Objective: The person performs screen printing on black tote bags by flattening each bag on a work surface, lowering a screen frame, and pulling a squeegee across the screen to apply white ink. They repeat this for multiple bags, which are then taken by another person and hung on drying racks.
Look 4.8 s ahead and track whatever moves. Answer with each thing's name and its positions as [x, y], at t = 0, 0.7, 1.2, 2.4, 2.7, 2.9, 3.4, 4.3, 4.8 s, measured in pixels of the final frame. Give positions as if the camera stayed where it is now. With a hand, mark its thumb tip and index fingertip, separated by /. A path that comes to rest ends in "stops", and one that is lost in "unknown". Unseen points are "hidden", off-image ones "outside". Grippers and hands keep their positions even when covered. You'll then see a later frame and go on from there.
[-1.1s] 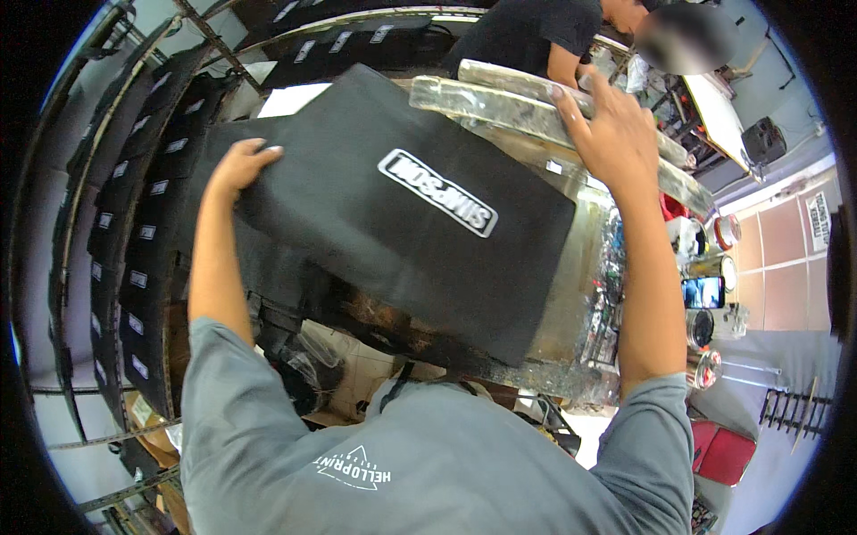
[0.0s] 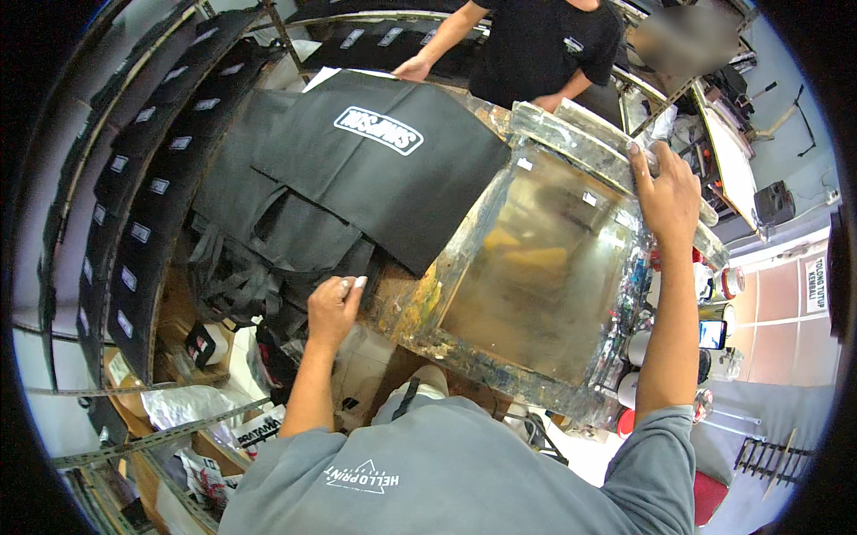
plain black tote bag: [265, 181] [316, 173] [439, 213] [528, 254] [525, 277] [512, 288] [511, 289] [516, 275] [554, 252]
wooden screen printing frame: [616, 167] [616, 173] [627, 168] [630, 157] [632, 156] [632, 159] [633, 162] [632, 163] [629, 157]
wooden squeegee: [629, 144] [633, 155] [640, 141] [645, 133] [648, 133] [648, 136] [648, 138] [647, 139] [642, 134]
left hand: [361, 282]/[355, 285] [364, 222]/[353, 210] [512, 263]/[505, 262] [542, 218]/[543, 211] [529, 262]/[535, 254] [521, 267]/[529, 256] [539, 259]/[544, 253] [533, 230]/[534, 203] [584, 210]/[587, 187]
right hand: [632, 151]/[654, 156] [628, 154]/[651, 159] [627, 132]/[654, 142] [638, 121]/[662, 146] [640, 119]/[659, 152] [640, 122]/[660, 153] [638, 123]/[660, 155] [628, 129]/[657, 140] [630, 127]/[658, 141]

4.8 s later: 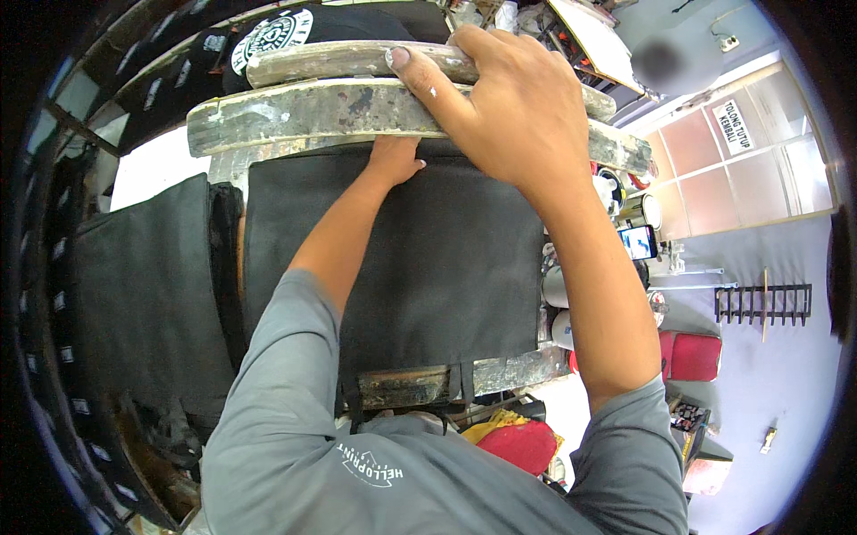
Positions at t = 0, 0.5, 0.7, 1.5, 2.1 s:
wooden screen printing frame: [422, 111] [414, 110] [423, 116] [417, 107] [433, 140]
wooden squeegee: [431, 64] [426, 60] [431, 64] [433, 65] [443, 94]
left hand: [429, 166]/[422, 137] [432, 215]/[410, 173] unknown
right hand: [398, 68]/[468, 60] [402, 68]/[469, 50] [402, 71]/[469, 59] [412, 54]/[482, 75] [396, 101]/[462, 87]

